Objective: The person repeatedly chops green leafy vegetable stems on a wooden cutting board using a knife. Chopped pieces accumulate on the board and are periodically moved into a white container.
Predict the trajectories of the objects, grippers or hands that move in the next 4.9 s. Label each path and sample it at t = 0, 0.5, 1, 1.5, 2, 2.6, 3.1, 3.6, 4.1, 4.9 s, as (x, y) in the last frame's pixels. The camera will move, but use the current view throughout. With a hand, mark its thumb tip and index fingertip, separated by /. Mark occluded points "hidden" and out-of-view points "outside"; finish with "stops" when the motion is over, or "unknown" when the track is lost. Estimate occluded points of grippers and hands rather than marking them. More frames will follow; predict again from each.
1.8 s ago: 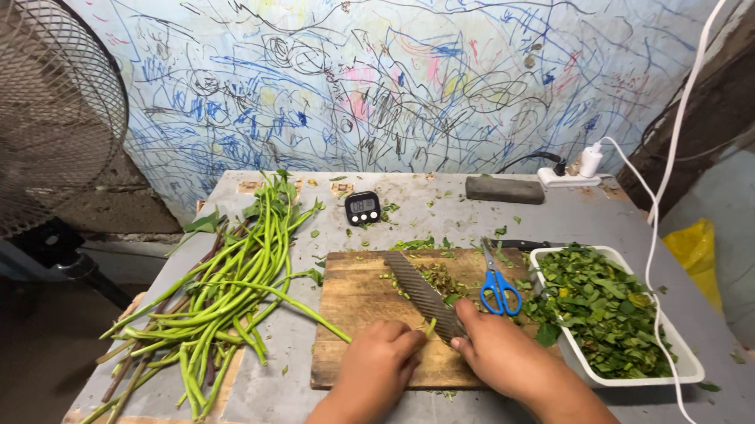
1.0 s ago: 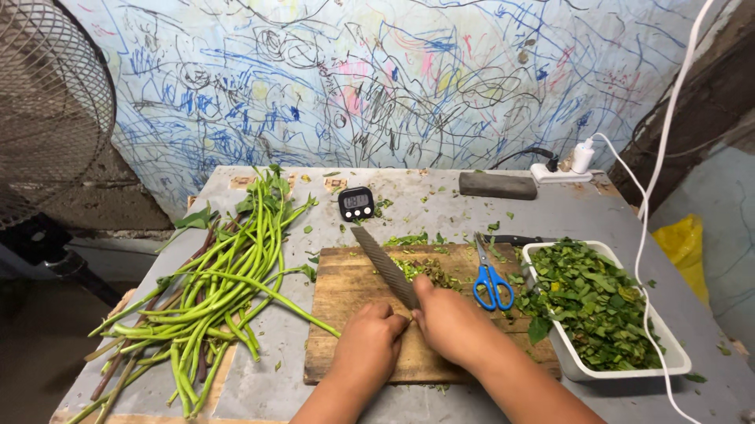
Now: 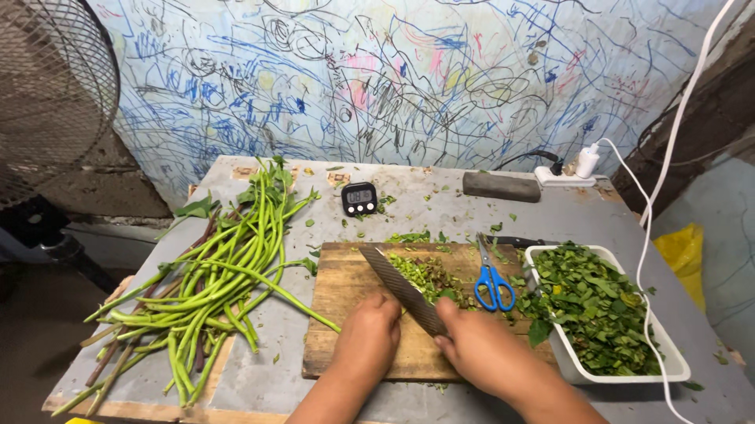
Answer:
kitchen knife with ridged blade: (410, 299) (410, 297) (401, 287) (383, 280) (371, 271) (371, 279) (366, 283) (379, 293) (389, 302) (357, 276)
long green leafy stem: (302, 307) (298, 305) (295, 301) (293, 303) (289, 298) (290, 299) (289, 300) (288, 300) (289, 302) (284, 297)
left hand: (393, 319)/(395, 315) (387, 321)/(389, 318) (390, 322)/(386, 320) (388, 325)/(382, 322) (378, 329)/(381, 320) (379, 326)/(377, 326) (375, 326)/(375, 322) (377, 325)/(372, 323) (378, 325)/(370, 324) (368, 327)/(367, 326)
right hand: (439, 339)/(450, 320) (438, 339)/(449, 321) (424, 326)/(437, 308) (407, 320)/(420, 304) (397, 310)/(409, 294) (399, 316)/(409, 295) (397, 322)/(404, 302) (409, 333)/(420, 313) (421, 342)/(426, 314) (383, 315)/(395, 296)

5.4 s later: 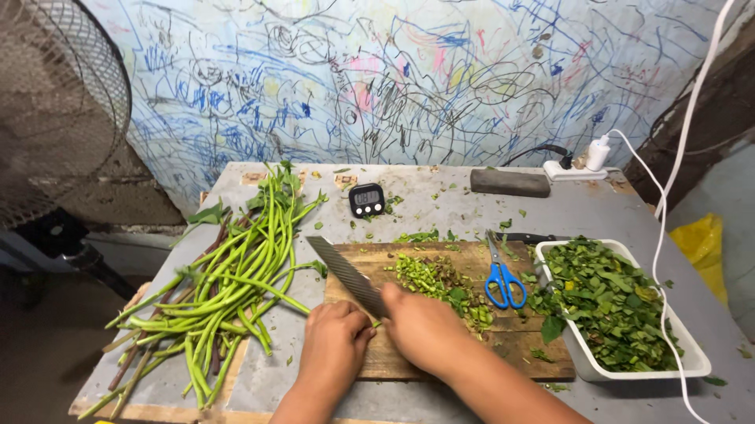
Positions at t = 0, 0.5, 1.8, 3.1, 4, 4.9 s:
kitchen knife with ridged blade: (356, 284) (374, 292) (441, 305) (413, 291) (388, 275) (391, 282)
long green leafy stem: (288, 299) (292, 299) (318, 308) (322, 314) (311, 317) (312, 316)
left hand: (371, 331)/(366, 329) (370, 325)/(368, 322) (407, 321)/(401, 321) (401, 318)/(394, 315) (394, 320)/(387, 316) (389, 317)/(382, 314)
right hand: (386, 323)/(390, 300) (406, 332)/(411, 309) (469, 345)/(484, 326) (441, 333)/(453, 314) (409, 313)/(423, 296) (418, 325)/(431, 308)

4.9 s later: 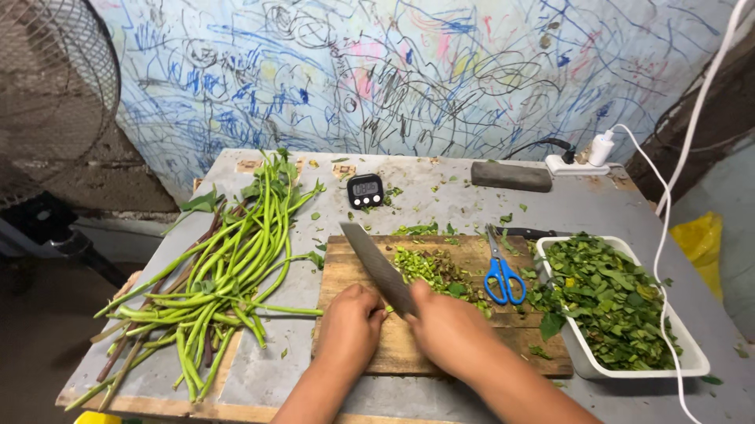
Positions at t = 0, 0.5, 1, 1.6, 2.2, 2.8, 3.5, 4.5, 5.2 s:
kitchen knife with ridged blade: (386, 278) (390, 285) (396, 292) (386, 288) (371, 282) (433, 295) (419, 287) (413, 286) (385, 270)
long green leafy stem: (306, 312) (303, 313) (298, 317) (296, 317) (294, 317) (327, 307) (328, 304) (320, 311) (317, 312)
left hand: (384, 313)/(377, 311) (381, 316)/(370, 313) (374, 315)/(366, 313) (370, 316)/(365, 312) (368, 315)/(359, 312) (401, 311)/(396, 307) (401, 307)/(395, 304) (388, 306)/(385, 303) (391, 309)/(381, 307)
right hand: (413, 321)/(426, 305) (418, 325)/(430, 305) (424, 331)/(434, 309) (415, 327)/(425, 303) (397, 323)/(406, 298) (456, 338)/(472, 317) (444, 326)/(456, 306) (438, 328)/(450, 308) (412, 309)/(423, 292)

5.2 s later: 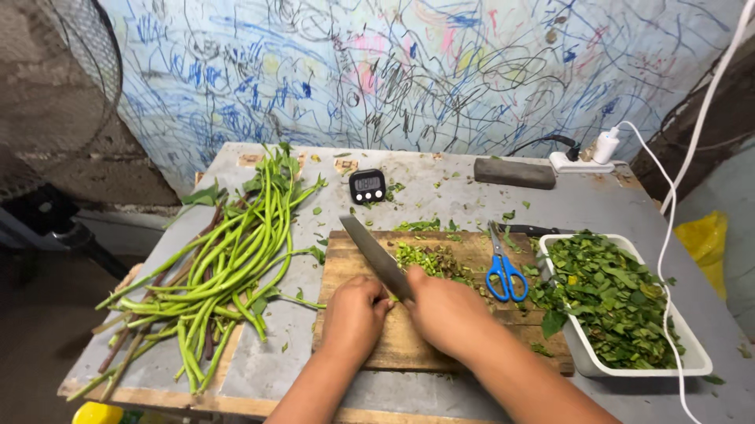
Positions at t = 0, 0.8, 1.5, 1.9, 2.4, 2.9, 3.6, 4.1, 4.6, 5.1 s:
kitchen knife with ridged blade: (385, 265) (433, 316) (398, 273) (419, 291) (412, 279) (410, 278) (413, 297) (410, 295) (398, 281) (387, 270)
right hand: (411, 305)/(422, 288) (464, 355)/(475, 330) (426, 291)/(437, 301) (449, 334)/(461, 316) (441, 325)/(453, 306) (439, 326)/(451, 306) (443, 339)/(453, 316) (442, 340)/(452, 320) (429, 326)/(439, 308) (415, 315)/(426, 298)

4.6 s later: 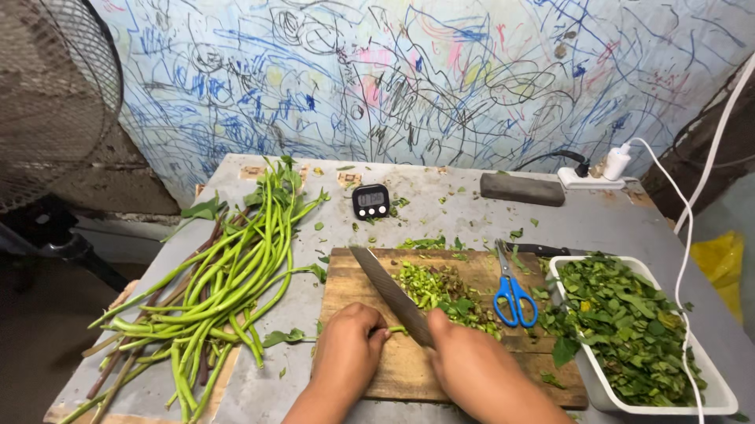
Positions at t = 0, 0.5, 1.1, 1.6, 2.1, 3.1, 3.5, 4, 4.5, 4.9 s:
kitchen knife with ridged blade: (400, 304) (388, 292) (389, 294) (380, 289) (366, 281) (376, 291) (397, 316) (395, 309) (378, 299) (367, 287)
right hand: (432, 353)/(442, 333) (417, 342)/(429, 322) (417, 339)/(429, 320) (408, 335)/(420, 317) (391, 323)/(404, 306) (402, 335)/(416, 316) (433, 363)/(443, 342) (428, 356)/(438, 332) (408, 343)/(419, 322) (394, 326)/(406, 310)

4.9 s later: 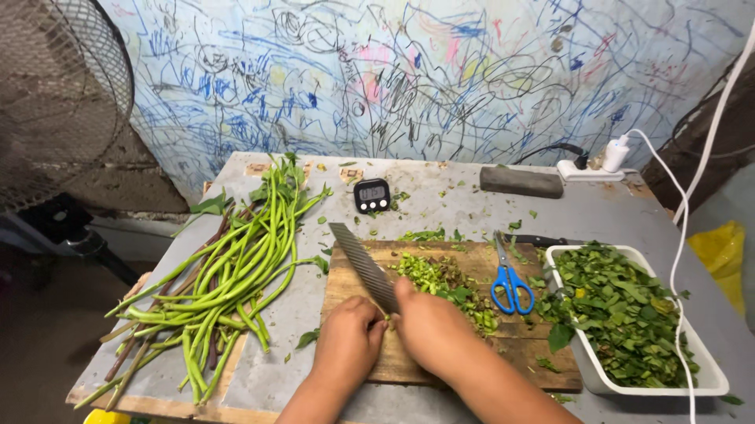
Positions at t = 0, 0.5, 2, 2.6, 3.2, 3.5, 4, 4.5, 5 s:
kitchen knife with ridged blade: (372, 276) (423, 292) (383, 270) (387, 265) (387, 268) (401, 273) (413, 287) (392, 272) (376, 265)
long green leafy stem: (316, 334) (334, 323) (395, 312) stops
left hand: (384, 323)/(376, 324) (399, 314)/(394, 312) (391, 314)/(386, 311) (392, 312)/(387, 309) (391, 310)/(385, 308) (391, 307)/(386, 304) (388, 318)/(387, 310) stops
right hand: (398, 313)/(409, 299) (449, 342)/(463, 322) (408, 308)/(418, 293) (409, 305)/(422, 289) (407, 306)/(421, 290) (423, 314)/(436, 298) (437, 331)/(453, 310) (416, 312)/(429, 296) (400, 303)/(414, 288)

